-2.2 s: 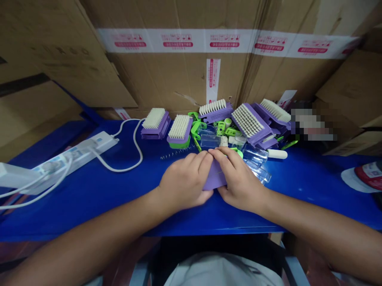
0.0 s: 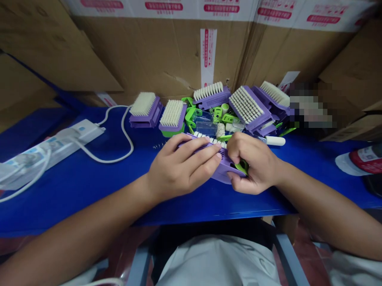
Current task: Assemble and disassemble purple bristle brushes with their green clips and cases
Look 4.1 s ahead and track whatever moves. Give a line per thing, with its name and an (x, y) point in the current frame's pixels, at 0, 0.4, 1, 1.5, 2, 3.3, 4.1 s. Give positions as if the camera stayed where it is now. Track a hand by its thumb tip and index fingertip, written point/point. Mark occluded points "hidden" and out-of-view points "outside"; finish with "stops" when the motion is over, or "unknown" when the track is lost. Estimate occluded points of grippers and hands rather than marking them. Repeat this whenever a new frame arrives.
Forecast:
purple bristle brush: (215, 160) (215, 163) (210, 155) (210, 160) (210, 162) (208, 159) (207, 164)
green U-shaped clip: (241, 167) (238, 168) (228, 140) (232, 148) (232, 155) (227, 160) (231, 158)
left hand: (211, 164)/(218, 160) (215, 168)/(221, 166) (201, 157)/(210, 133) (204, 162)/(212, 139) (204, 168)/(212, 146) (212, 177)/(210, 138) (216, 186)/(214, 141)
right hand: (229, 173)/(238, 169) (227, 178)/(230, 173) (219, 168)/(215, 135) (218, 175)/(213, 142) (218, 176)/(210, 147) (215, 177)/(208, 149) (209, 179)/(209, 151)

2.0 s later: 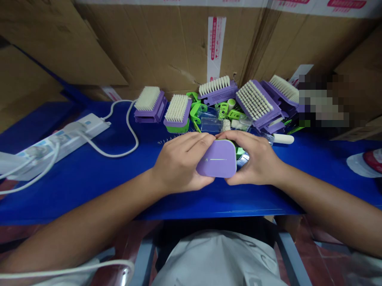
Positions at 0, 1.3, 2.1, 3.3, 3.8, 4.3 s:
green U-shaped clip: (239, 153) (234, 157) (238, 155) (226, 140) hidden hidden
left hand: (210, 165)/(219, 142) (217, 174)/(217, 134) (222, 183)/(220, 137) (212, 163)/(225, 127) (208, 165)/(223, 128) (208, 172)/(227, 131)
right hand: (223, 173)/(217, 143) (221, 174)/(214, 145) (216, 176)/(215, 148) (217, 174)/(213, 138) (217, 176)/(215, 145) (219, 180)/(216, 150)

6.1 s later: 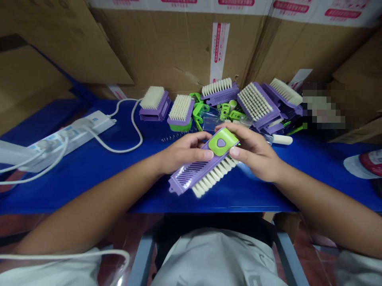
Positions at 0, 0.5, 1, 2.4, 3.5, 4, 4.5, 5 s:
purple bristle brush: (202, 167) (218, 141) (210, 154) (208, 151) (215, 148) (215, 149) (218, 147) (219, 150)
green U-shaped clip: (223, 142) (244, 127) hidden (224, 157) hidden hidden (239, 131) (248, 136)
left hand: (217, 156)/(219, 146) (213, 155)/(213, 124) (217, 179)/(217, 152) (209, 169)/(214, 129) (212, 159)/(213, 125) (211, 161)/(212, 125) (205, 159)/(215, 140) (207, 161)/(214, 134)
right hand: (226, 153)/(218, 129) (234, 130)/(231, 125) (234, 148)/(220, 132) (226, 164)/(229, 168) (225, 159)/(221, 123) (227, 161)/(221, 123) (229, 167)/(230, 126) (231, 171)/(233, 129)

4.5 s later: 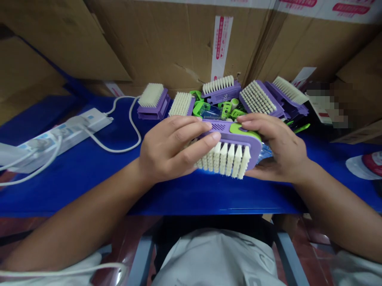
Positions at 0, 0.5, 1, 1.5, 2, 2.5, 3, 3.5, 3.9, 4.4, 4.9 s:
purple bristle brush: (222, 149) (223, 151) (213, 143) (213, 143) (211, 143) (209, 140) (207, 135) (204, 122) (201, 115) (195, 115) (187, 115)
green U-shaped clip: (245, 131) (254, 137) (256, 144) (254, 144) (258, 142) (258, 141) (259, 138) (259, 134) (253, 127) (245, 124) (238, 130)
left hand: (208, 161)/(220, 141) (209, 162)/(218, 134) (205, 157)/(213, 126) (204, 157)/(211, 128) (205, 156)/(215, 126) (205, 156)/(209, 122) (205, 153)/(207, 117) (206, 151)/(197, 109) (204, 146)/(191, 102) (202, 139)/(187, 97) (197, 128)/(189, 108)
right hand: (233, 169)/(237, 126) (235, 174)/(238, 130) (237, 172)/(241, 121) (237, 175)/(240, 123) (240, 171)/(244, 119) (241, 171)/(245, 119) (239, 162)/(245, 117) (239, 152)/(243, 115) (237, 147)/(245, 104) (237, 141)/(235, 117) (232, 145)/(227, 129)

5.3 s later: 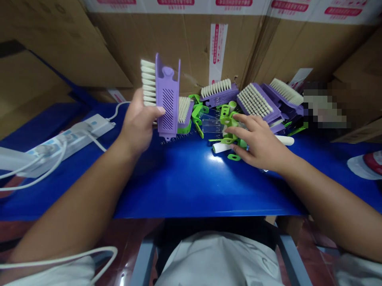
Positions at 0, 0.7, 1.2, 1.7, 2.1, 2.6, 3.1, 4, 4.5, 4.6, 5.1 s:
purple bristle brush: (162, 97) (111, 82) (125, 98) (128, 99) (131, 99) (127, 104) stops
purple bristle brush with clear end cap: (184, 114) (184, 114) (184, 114) (184, 114) (184, 114) (183, 114) (178, 111) (183, 102) (201, 119) (202, 118) (214, 137)
left hand: (166, 107)/(162, 92) (127, 99)/(86, 77) (145, 109)/(114, 96) unknown
right hand: (231, 146)/(225, 132) (231, 150)/(224, 135) (231, 151)/(224, 135) (231, 150)/(225, 134) (230, 150)/(224, 134) (228, 153)/(221, 137) (226, 155)/(219, 140) (229, 150)/(225, 125) (229, 156)/(235, 106) (231, 155)/(235, 107) (231, 149)/(232, 116)

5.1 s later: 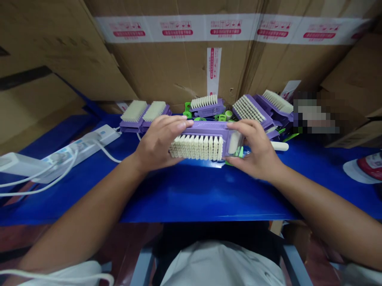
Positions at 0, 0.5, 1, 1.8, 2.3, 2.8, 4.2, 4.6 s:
purple bristle brush with clear end cap: (204, 143) (208, 150) (210, 157) (209, 163) (208, 167) (211, 160) (218, 161) (218, 161)
left hand: (190, 154)/(193, 126) (196, 158)/(212, 131) (203, 163)/(212, 141) (210, 168)/(209, 147) (208, 172)/(209, 150) (211, 166)/(209, 142) (216, 166)/(218, 144) (217, 167)/(217, 145)
right hand: (226, 155)/(225, 125) (223, 165)/(220, 139) (220, 170)/(214, 144) (219, 174)/(214, 147) (218, 179)/(211, 151) (224, 142)/(219, 139) (226, 137)/(227, 151) (226, 138)/(228, 153)

